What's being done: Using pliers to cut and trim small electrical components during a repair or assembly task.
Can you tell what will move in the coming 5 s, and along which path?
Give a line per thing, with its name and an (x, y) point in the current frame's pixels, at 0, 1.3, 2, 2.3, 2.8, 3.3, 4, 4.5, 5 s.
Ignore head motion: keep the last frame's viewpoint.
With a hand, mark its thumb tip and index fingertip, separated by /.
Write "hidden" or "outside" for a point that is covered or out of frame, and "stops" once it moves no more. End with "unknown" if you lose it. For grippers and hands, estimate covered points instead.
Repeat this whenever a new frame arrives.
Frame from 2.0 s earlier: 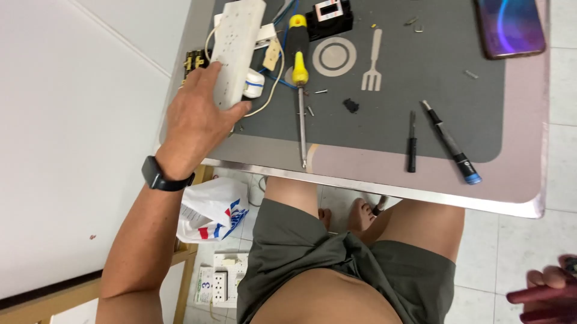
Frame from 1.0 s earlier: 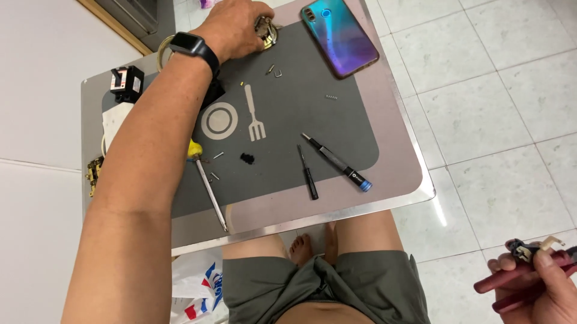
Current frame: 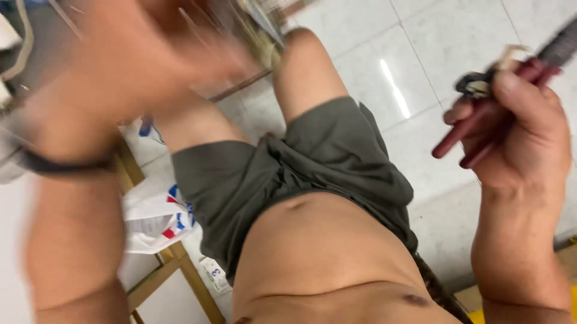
red-handled pliers: (523, 83) (389, 154) (403, 190) (404, 176) (405, 155) (363, 156) (364, 154) (376, 161) (369, 160)
small black and brass switch mechanism: (481, 83) (345, 146) (310, 139) (317, 142) (318, 142) (320, 142) (324, 140) stops
round metal magnet with screws stuck to it: (261, 31) hidden (338, 148) stops
left hand: (250, 63)/outside (350, 151)/(345, 141) (312, 143)/(310, 125) (317, 145)/(317, 123) (316, 148)/(316, 129) (319, 146)/(320, 129) (319, 141)/(319, 132) stops
right hand: (497, 83)/(501, 78) (343, 156)/(353, 148) (375, 220)/(367, 200) (433, 239)/(406, 256) (401, 185)/(401, 156) (377, 172)/(381, 151) (368, 172)/(376, 147) (404, 183)/(366, 179) (367, 176)/(381, 150)

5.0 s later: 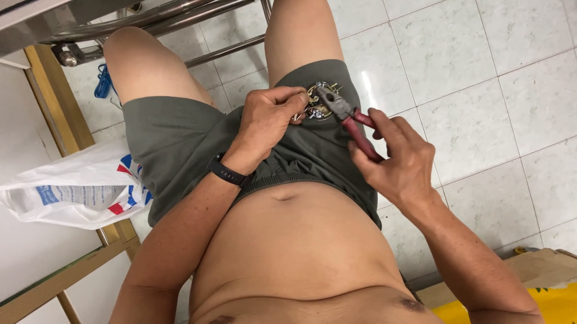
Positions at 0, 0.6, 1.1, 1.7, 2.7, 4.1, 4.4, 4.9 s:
red-handled pliers: (352, 120) (340, 116) (335, 116) (339, 113) (344, 121) (340, 120) (340, 118) (341, 113)
right hand: (347, 139)/(366, 109) (346, 135)/(363, 108) (336, 138)/(354, 111) (338, 134)/(355, 107) (341, 134)/(361, 109) (345, 133)/(359, 110) (344, 135)/(358, 105) (347, 132)/(356, 105)

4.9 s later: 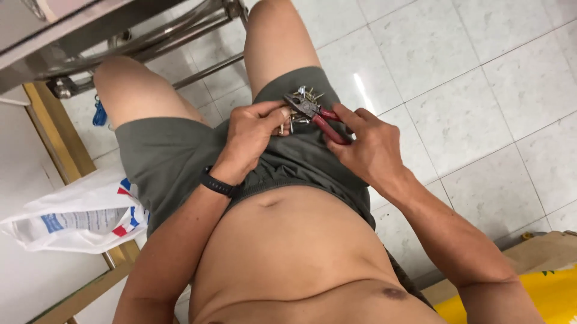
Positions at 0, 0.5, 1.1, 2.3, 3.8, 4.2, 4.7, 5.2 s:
red-handled pliers: (319, 116) (327, 131) (355, 99) (376, 90) (396, 89) (385, 89) (429, 61) (344, 117)
small black and brass switch mechanism: (288, 113) (288, 116) (282, 105) (317, 118) (336, 128) (326, 119) (287, 105) (291, 108)
left hand: (285, 109)/(284, 102) (287, 110)/(285, 102) (275, 103)/(284, 93) (309, 126)/(318, 99) (327, 134)/(340, 106) (315, 120)/(320, 97) (289, 110)/(285, 100) (287, 108)/(288, 107)
right hand: (327, 134)/(332, 108) (330, 136)/(338, 114) (325, 113)/(323, 103) (331, 118)/(322, 116) (345, 126)/(335, 123) (334, 116)/(326, 116) (397, 110)/(408, 45) (348, 149)/(349, 106)

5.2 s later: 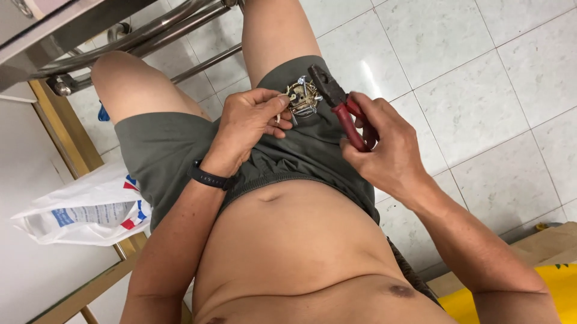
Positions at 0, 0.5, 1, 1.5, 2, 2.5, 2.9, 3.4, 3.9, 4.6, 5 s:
red-handled pliers: (343, 106) (336, 102) (325, 106) (309, 111) (330, 123) (320, 113) (328, 111) (325, 120) (319, 110) (327, 114) (328, 113)
right hand: (349, 140)/(348, 95) (328, 134)/(343, 94) (320, 128)/(333, 96) (309, 140)/(323, 111) (316, 137)/(334, 125) (310, 136)/(330, 108) (315, 131)/(334, 107) (313, 141)/(332, 113) (316, 140)/(330, 118) (310, 140)/(329, 112) (316, 128)/(328, 112)

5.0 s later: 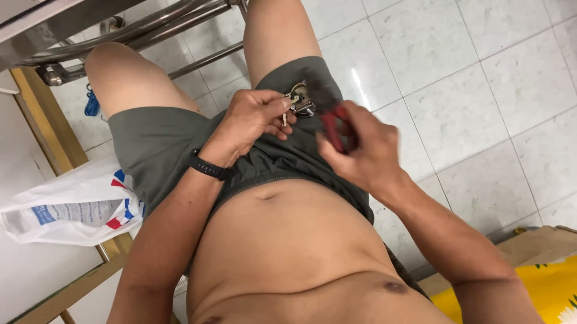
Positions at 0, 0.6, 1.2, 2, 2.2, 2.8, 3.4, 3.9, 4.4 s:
red-handled pliers: (331, 112) (331, 118) (328, 118) (327, 118) (319, 114) (365, 82) (304, 83) (349, 80) (381, 69)
small black and brass switch mechanism: (292, 101) (291, 100) (293, 101) (291, 99) (291, 100) (292, 99) (279, 101) (287, 99) (310, 111)
left hand: (289, 101)/(293, 101) (286, 101)/(290, 99) (288, 102)/(293, 98) (287, 102)/(291, 100) (286, 102)/(290, 99) (285, 98)/(291, 99) (276, 93)/(284, 98) (275, 86)/(291, 91) (293, 95)/(309, 96)
right hand: (318, 126)/(331, 111) (317, 133)/(331, 116) (312, 134)/(329, 118) (315, 137)/(334, 118) (314, 141)/(332, 121) (339, 98)/(336, 89) (295, 105)/(300, 88) (301, 108)/(312, 91) (319, 100)/(330, 80)

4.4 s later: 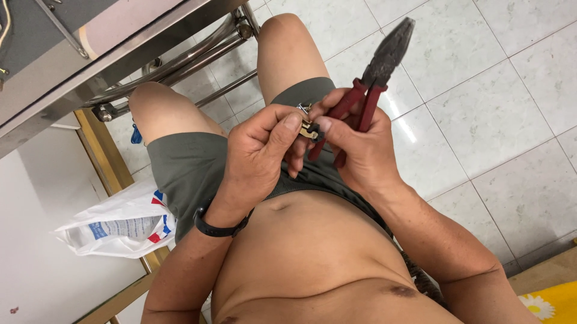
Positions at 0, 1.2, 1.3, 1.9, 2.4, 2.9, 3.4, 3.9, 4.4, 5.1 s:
red-handled pliers: (369, 87) (364, 80) (364, 79) (360, 76) (360, 78) (360, 82) (368, 82) (355, 84) (363, 95) (345, 118)
small black and brass switch mechanism: (308, 130) (302, 124) (303, 124) (312, 129) (315, 129) (310, 124) (311, 125) (298, 123) (292, 123) (295, 127)
left hand: (292, 117)/(308, 116) (285, 107)/(304, 112) (286, 107)/(304, 110) (290, 116)/(305, 120) (293, 119)/(306, 119) (290, 112)/(302, 118) (304, 129)/(306, 117) (302, 138)/(293, 112) (292, 127)/(291, 110) (295, 131)/(293, 118)
right hand: (315, 120)/(324, 101) (319, 131)/(323, 104) (320, 129)/(323, 101) (320, 122)/(319, 93) (326, 117)/(317, 91) (333, 119)/(326, 96) (326, 126)/(328, 97) (311, 124)/(319, 99) (348, 112)/(346, 105) (341, 152)/(349, 118)

